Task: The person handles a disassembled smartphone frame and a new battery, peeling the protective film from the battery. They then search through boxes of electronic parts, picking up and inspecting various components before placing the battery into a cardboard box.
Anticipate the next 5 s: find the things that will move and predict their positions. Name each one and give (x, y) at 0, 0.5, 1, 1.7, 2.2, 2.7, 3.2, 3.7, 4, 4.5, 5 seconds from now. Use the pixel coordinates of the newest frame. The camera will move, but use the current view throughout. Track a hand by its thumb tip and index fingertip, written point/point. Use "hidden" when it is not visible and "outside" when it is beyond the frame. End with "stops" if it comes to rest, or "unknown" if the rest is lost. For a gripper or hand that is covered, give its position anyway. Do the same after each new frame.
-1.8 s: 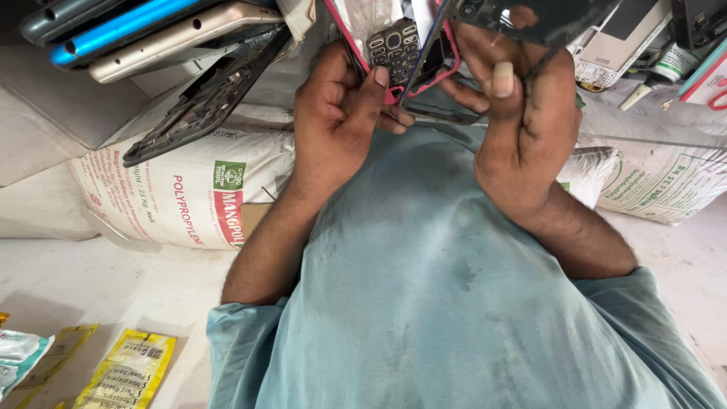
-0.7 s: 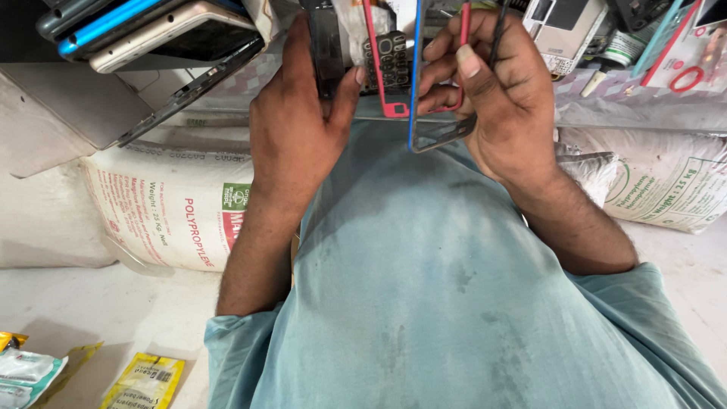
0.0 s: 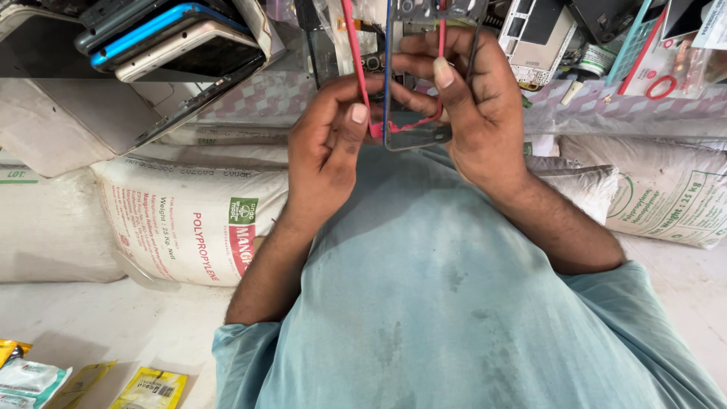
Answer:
red phone frame: (394, 57) (415, 59) (436, 59) (405, 67) (405, 52) (425, 75) (360, 103) (465, 103) (490, 68) (490, 55) (521, 83)
blue-edged black phone frame: (432, 62) (436, 60) (446, 55) (419, 65) (406, 69) (441, 78) (369, 98) (478, 107) (502, 70) (505, 51) (535, 81)
left hand: (362, 103)/(377, 88) (382, 121)/(394, 98) (396, 123)/(423, 100) (410, 138)/(437, 106) (386, 125)/(416, 108) (372, 133)/(391, 130) (311, 155)/(322, 144) (389, 192)/(410, 163) (412, 170)/(434, 150) (420, 157)/(427, 136) (429, 172)/(439, 156)
right hand: (444, 65)/(430, 45) (462, 57)/(448, 39) (451, 64)/(455, 29) (444, 91)/(464, 29) (443, 93)/(455, 33) (472, 99)/(457, 78) (408, 133)/(462, 71) (549, 117)/outside (596, 49)/outside (608, 17)/outside (639, 62)/outside

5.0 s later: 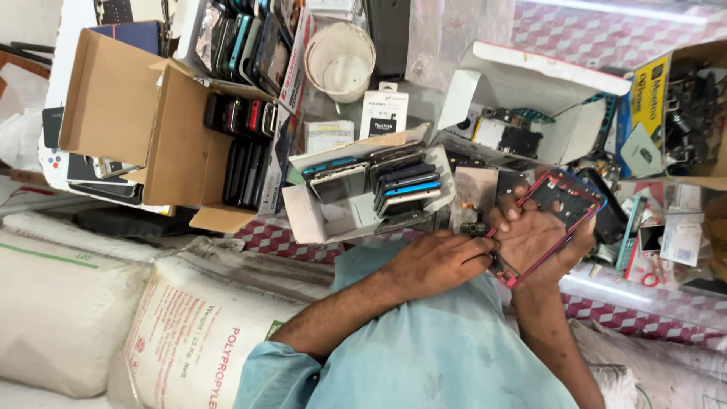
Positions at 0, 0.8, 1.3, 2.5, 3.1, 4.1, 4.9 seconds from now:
red phone frame: (537, 227) (535, 237) (535, 241) (455, 239) (446, 244) (449, 250) (453, 243)
blue-edged black phone frame: (545, 227) (544, 237) (545, 241) (451, 235) (441, 238) (462, 253) (468, 248)
white battery with yellow edges: (490, 134) (490, 134) (490, 134) (490, 134) (490, 134) hidden (560, 197)
left hand: (475, 272)/(482, 263) (477, 277)/(499, 265) (494, 279)/(501, 259) (472, 260)/(478, 222) (467, 253)/(491, 217) (468, 253)/(465, 212) (471, 245)/(477, 194)
right hand: (599, 226)/(542, 184) (550, 248)/(532, 196) (539, 251)/(546, 200) (463, 273)/(502, 200) (517, 184)/(538, 151) (500, 126)/(492, 117) (590, 190)/(596, 192)

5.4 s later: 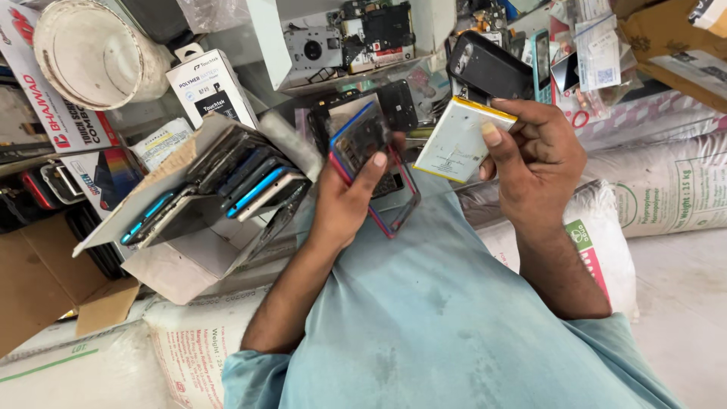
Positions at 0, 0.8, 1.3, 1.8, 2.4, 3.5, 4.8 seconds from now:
red phone frame: (373, 182) (356, 142) (351, 132) stops
blue-edged black phone frame: (373, 159) (382, 138) (388, 118) stops
white battery with yellow edges: (463, 141) (467, 151) (477, 147) (425, 201) (347, 198) (353, 181) (386, 198)
red and white Lexgen battery: (384, 56) (384, 56) (384, 56) (384, 56) hidden (393, 50) (435, 128)
left hand: (381, 152)/(373, 117) (375, 146)/(310, 119) (399, 137)/(313, 135) (438, 212)/(451, 187) (383, 214)/(383, 171) (385, 194)/(383, 150) (410, 206)/(417, 156)
right hand: (491, 128)/(501, 113) (484, 157)/(497, 119) (498, 161)/(507, 124) (453, 186)/(427, 171) (348, 31)/(333, 22) outside (469, 128)/(482, 78)

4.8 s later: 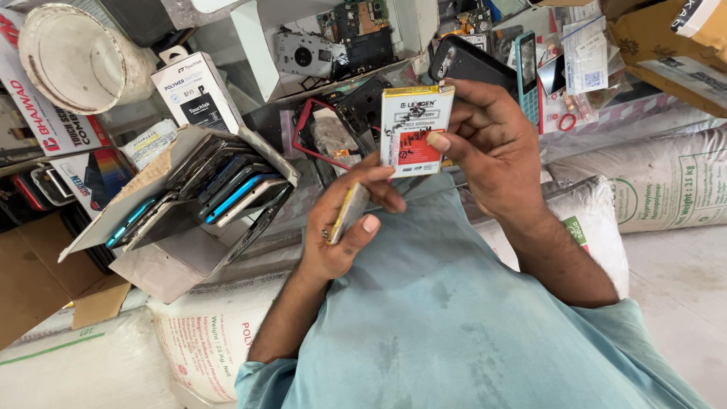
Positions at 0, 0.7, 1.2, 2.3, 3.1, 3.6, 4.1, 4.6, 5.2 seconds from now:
white battery with yellow edges: (348, 212) (318, 159) (325, 137) (352, 146) (343, 148) (343, 163) (329, 157) (353, 185) (347, 184)
red and white Lexgen battery: (415, 131) (343, 153) (349, 169) (370, 178) (361, 176) (361, 178) (347, 172) (363, 184) (358, 185)
beige strip of protective film: hidden hidden (356, 177) (376, 190) (370, 186) (370, 186) (358, 178) hidden hidden
left hand: (375, 219)/(384, 167) (320, 209)/(366, 117) (289, 173)/(387, 118) (296, 176)/(392, 139) (287, 185)/(389, 123) (300, 206)/(381, 139) (294, 207)/(366, 124) (350, 253)/(373, 128) (326, 254)/(378, 134)
right hand: (436, 138)/(449, 86) (348, 195)/(342, 180) (476, 165)/(475, 147) (382, 184)/(373, 169) (389, 172)/(388, 156) (385, 176)/(385, 159) (382, 179)/(384, 167) (381, 177)/(382, 156) (383, 175)/(384, 156)

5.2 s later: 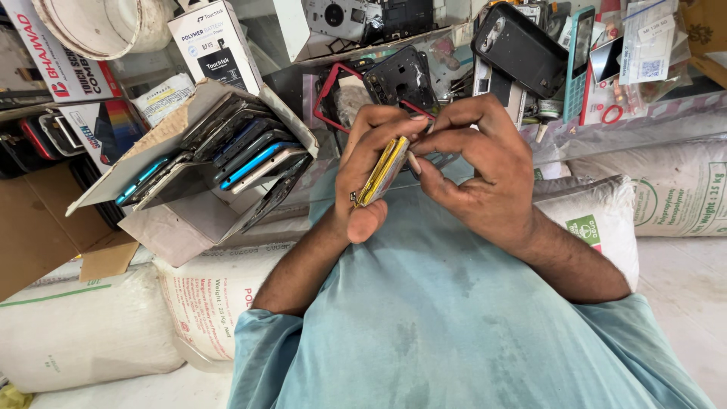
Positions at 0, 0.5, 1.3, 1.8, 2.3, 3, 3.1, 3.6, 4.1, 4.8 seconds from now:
white battery with yellow edges: (377, 170) (375, 168) (365, 152) (367, 155) (368, 150) (365, 138) (366, 138) (363, 132) (342, 124) (334, 117)
red and white Lexgen battery: (386, 172) (384, 170) (376, 160) (378, 162) (378, 161) (377, 158) (378, 158) (377, 154) (361, 146) (358, 142)
beige strip of protective film: hidden hidden (395, 166) (395, 167) (398, 169) (391, 173) (392, 173) (395, 168) (391, 176) (435, 198)
left hand: (348, 242)/(415, 119) (350, 245)/(412, 118) (332, 212)/(407, 126) (340, 214)/(410, 121) (333, 205)/(403, 125) (320, 190)/(397, 123) (322, 189)/(396, 124) (310, 186)/(393, 123) (288, 178)/(380, 112) (280, 171)/(379, 110)
right hand: (414, 163)/(420, 144) (417, 161)/(419, 144) (402, 165)/(418, 144) (407, 164)/(415, 146) (413, 163)/(417, 156) (389, 166)/(404, 146) (390, 165)/(405, 150) (395, 166)/(407, 166) (390, 194)/(403, 192) (446, 205)/(463, 192)

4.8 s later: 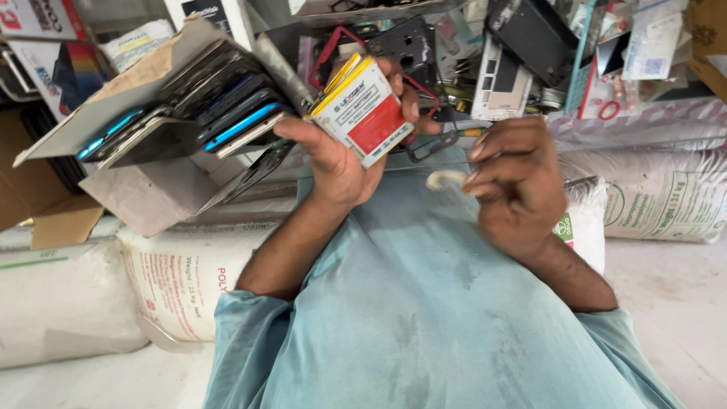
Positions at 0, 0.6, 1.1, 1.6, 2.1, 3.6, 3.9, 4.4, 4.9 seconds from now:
white battery with yellow edges: (338, 82) (387, 123) (418, 140) (417, 151) (349, 169) (346, 116) (348, 113) (341, 115) (349, 130)
red and white Lexgen battery: (363, 112) (410, 144) (441, 158) (440, 168) (374, 184) (362, 137) (366, 133) (353, 131) (358, 132)
beige strip of protective film: (445, 178) (605, 134) (606, 109) (645, 109) (631, 95) hidden hidden hidden hidden
left hand: (275, 139)/(388, 79) (338, 162)/(421, 112) (378, 189)/(447, 123) (380, 200)/(444, 130) (310, 211)/(373, 137) (301, 146)/(378, 105) (306, 144)/(380, 102) (299, 141)/(369, 96) (380, 149)/(374, 97)
right hand: (458, 186)/(477, 173) (617, 124)/(635, 122) (609, 105)/(635, 95) (651, 114)/(669, 107) (638, 101)/(653, 75) (635, 57)/(618, 66) (637, 15)/(611, 28) (558, 21)/(572, 5) outside

